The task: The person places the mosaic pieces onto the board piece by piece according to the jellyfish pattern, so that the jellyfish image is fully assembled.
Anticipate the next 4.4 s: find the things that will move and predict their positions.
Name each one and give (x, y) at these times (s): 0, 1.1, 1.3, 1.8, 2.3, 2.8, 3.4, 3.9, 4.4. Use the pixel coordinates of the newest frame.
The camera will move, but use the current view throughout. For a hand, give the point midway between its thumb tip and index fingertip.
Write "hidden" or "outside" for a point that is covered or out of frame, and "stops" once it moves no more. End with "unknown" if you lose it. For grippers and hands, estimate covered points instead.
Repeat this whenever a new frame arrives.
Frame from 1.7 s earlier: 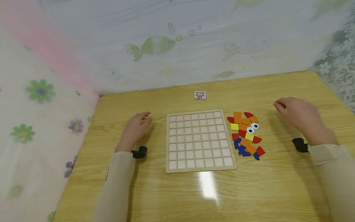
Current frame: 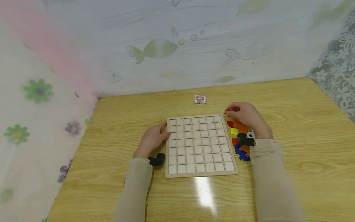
red quarter-circle tile: (226, 112) (185, 124) (182, 126) (179, 129) stops
right hand: (225, 113) (183, 123) (181, 124) (178, 127) (179, 125) (190, 124) (211, 119) (231, 116) (234, 119)

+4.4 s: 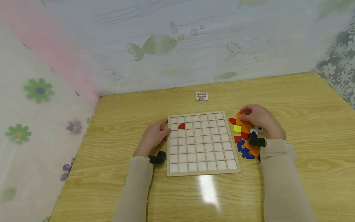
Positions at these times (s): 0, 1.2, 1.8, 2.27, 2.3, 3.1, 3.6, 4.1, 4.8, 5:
orange square tile: (240, 116) (223, 112) (208, 118) (202, 119) (202, 119) (190, 124) stops
right hand: (237, 116) (220, 109) (204, 115) (199, 116) (198, 117) (188, 121) (187, 124) (191, 124) (213, 118) (223, 115)

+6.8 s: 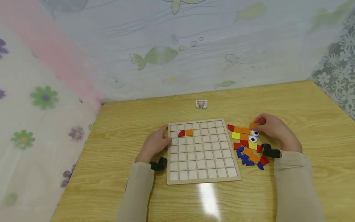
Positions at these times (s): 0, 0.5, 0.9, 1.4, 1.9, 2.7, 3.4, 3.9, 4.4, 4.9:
orange square tile: (254, 125) (248, 120) (233, 118) (210, 125) (201, 130) (196, 132) stops
right hand: (251, 125) (245, 118) (230, 117) (208, 123) (199, 127) (195, 130) (198, 127) (219, 122) (239, 124) (243, 129)

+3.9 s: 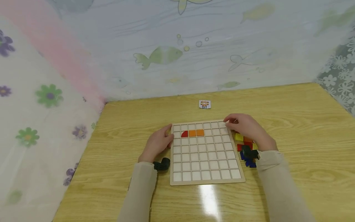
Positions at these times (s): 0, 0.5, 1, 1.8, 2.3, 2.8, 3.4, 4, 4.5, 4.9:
orange square tile: (250, 132) (250, 132) (249, 132) (251, 129) (245, 123) (227, 126) (213, 129) (208, 132) stops
right hand: (223, 124) (243, 125) (247, 131) (247, 130) (241, 121) (222, 124) (211, 128) (206, 129) (207, 130) (211, 126)

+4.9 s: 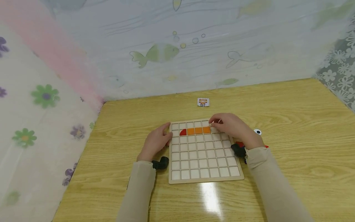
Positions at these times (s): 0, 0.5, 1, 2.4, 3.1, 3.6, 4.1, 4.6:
red quarter-circle tile: hidden hidden (232, 127) (230, 123) (221, 123) (216, 126) (214, 129) (214, 130)
right hand: (209, 125) (221, 120) (229, 122) (228, 122) (218, 122) (213, 125) (210, 127) (210, 127)

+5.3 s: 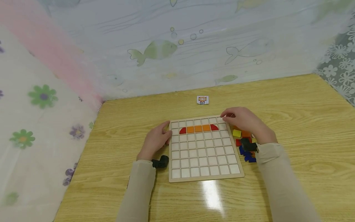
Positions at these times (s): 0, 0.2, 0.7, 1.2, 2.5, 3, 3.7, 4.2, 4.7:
yellow square tile: (237, 133) (237, 133) (236, 133) (236, 133) (231, 129) (219, 130) (195, 133) (183, 135) (182, 138)
right hand: (220, 119) (224, 121) (232, 131) (233, 133) (227, 126) (216, 129) (192, 132) (182, 133) (181, 136)

